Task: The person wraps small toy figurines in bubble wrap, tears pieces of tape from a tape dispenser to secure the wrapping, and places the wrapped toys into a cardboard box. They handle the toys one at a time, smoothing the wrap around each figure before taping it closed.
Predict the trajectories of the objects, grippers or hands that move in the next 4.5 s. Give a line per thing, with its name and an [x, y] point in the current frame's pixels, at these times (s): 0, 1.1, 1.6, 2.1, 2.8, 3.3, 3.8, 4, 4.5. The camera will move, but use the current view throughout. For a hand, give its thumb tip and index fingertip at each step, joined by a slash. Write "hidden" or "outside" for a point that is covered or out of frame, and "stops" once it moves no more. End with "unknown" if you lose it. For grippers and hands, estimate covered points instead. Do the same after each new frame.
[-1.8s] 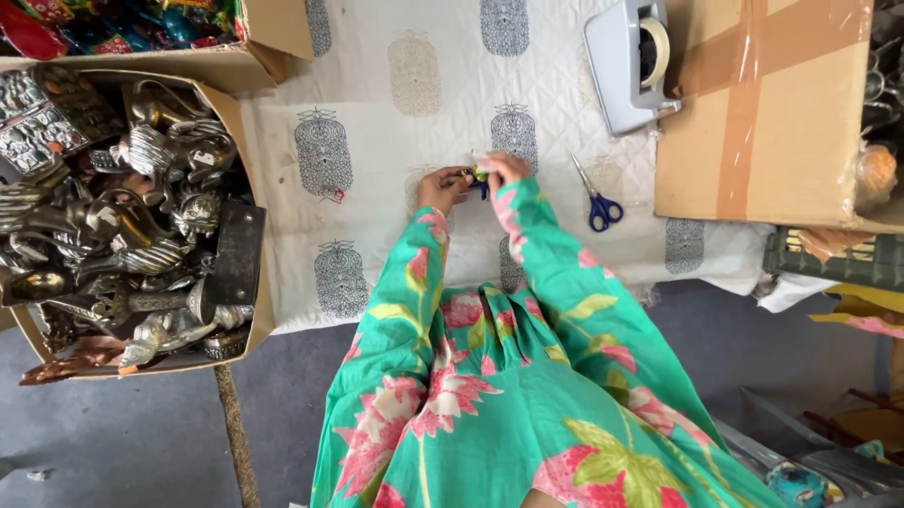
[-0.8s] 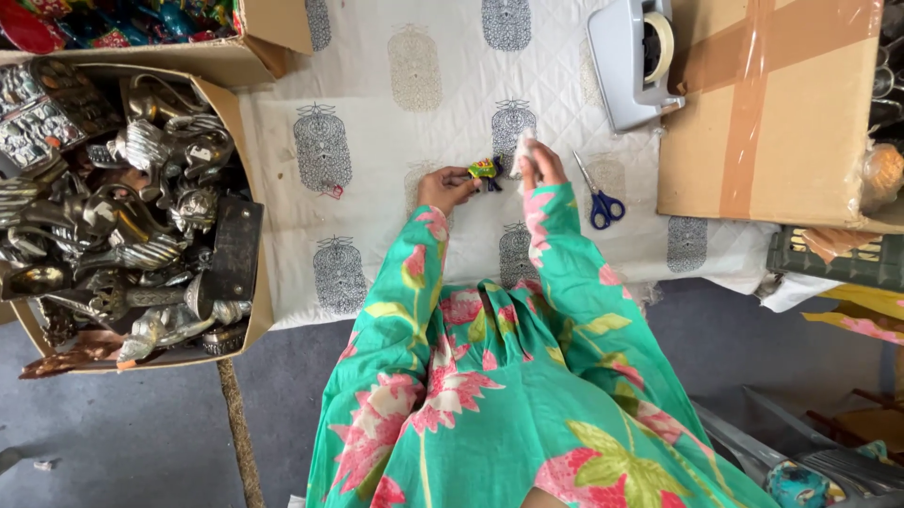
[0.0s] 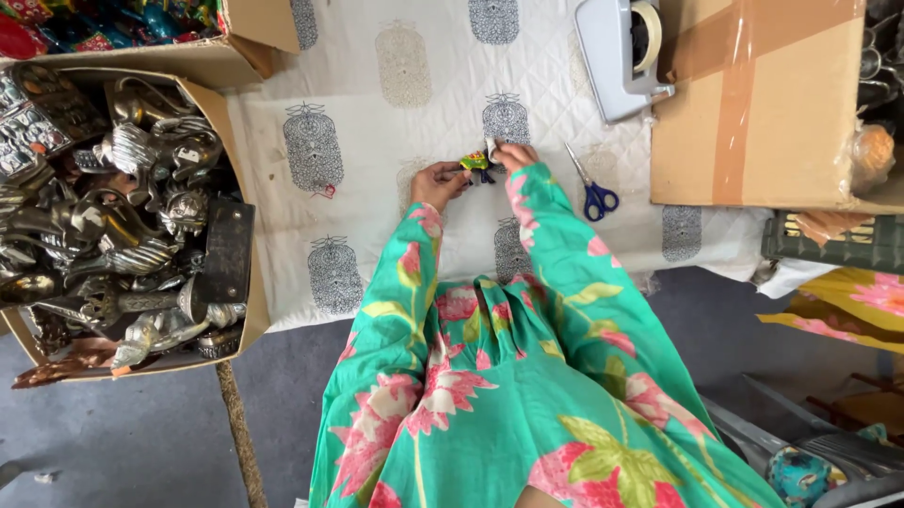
small white wiping cloth: [492, 148] [476, 157] [464, 163] [474, 154] [476, 152] [487, 151] [484, 153] [497, 147] [479, 155]
left hand: [468, 173]/[462, 167] [456, 157]/[464, 155] [458, 167]/[461, 166] [448, 155]/[459, 157] [471, 173]/[464, 168] [475, 172]/[464, 170] [477, 172]/[466, 169] [476, 173]/[464, 169] [456, 157]/[463, 159]
right hand: [510, 162]/[494, 153] [470, 166]/[469, 153] [471, 184]/[466, 160] [475, 164]/[464, 147] [477, 175]/[472, 156] [496, 163]/[482, 156] [502, 165]/[482, 149] [509, 155]/[491, 148] [477, 179]/[477, 148]

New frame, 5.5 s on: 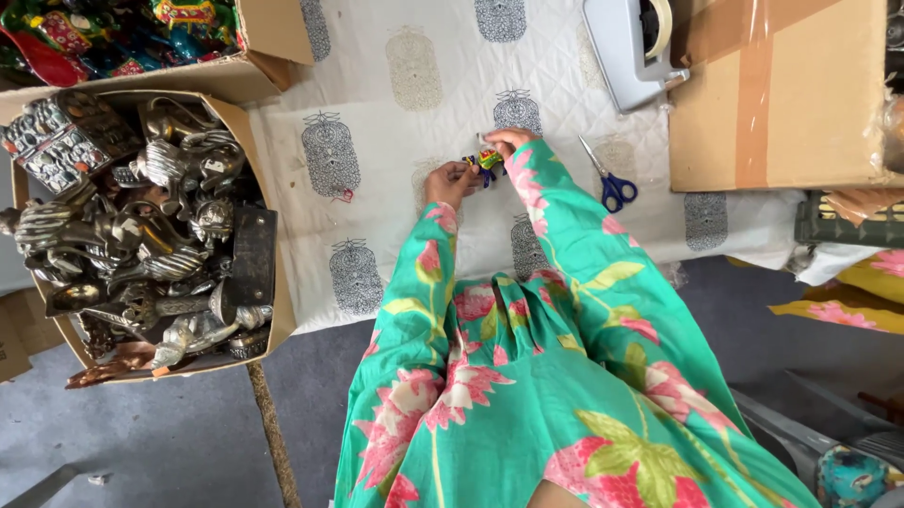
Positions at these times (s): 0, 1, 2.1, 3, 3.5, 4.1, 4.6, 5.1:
small white wiping cloth: [486, 141] [507, 166] [521, 157] [514, 153] [483, 161] [491, 155] [649, 130] [624, 142]
right hand: [497, 141]/[487, 137] [494, 174]/[498, 158] [516, 151]/[520, 145] [503, 154]/[509, 146] [476, 188]/[477, 152] [485, 155]/[486, 139] [557, 141]/[569, 132] [534, 158]/[589, 123]

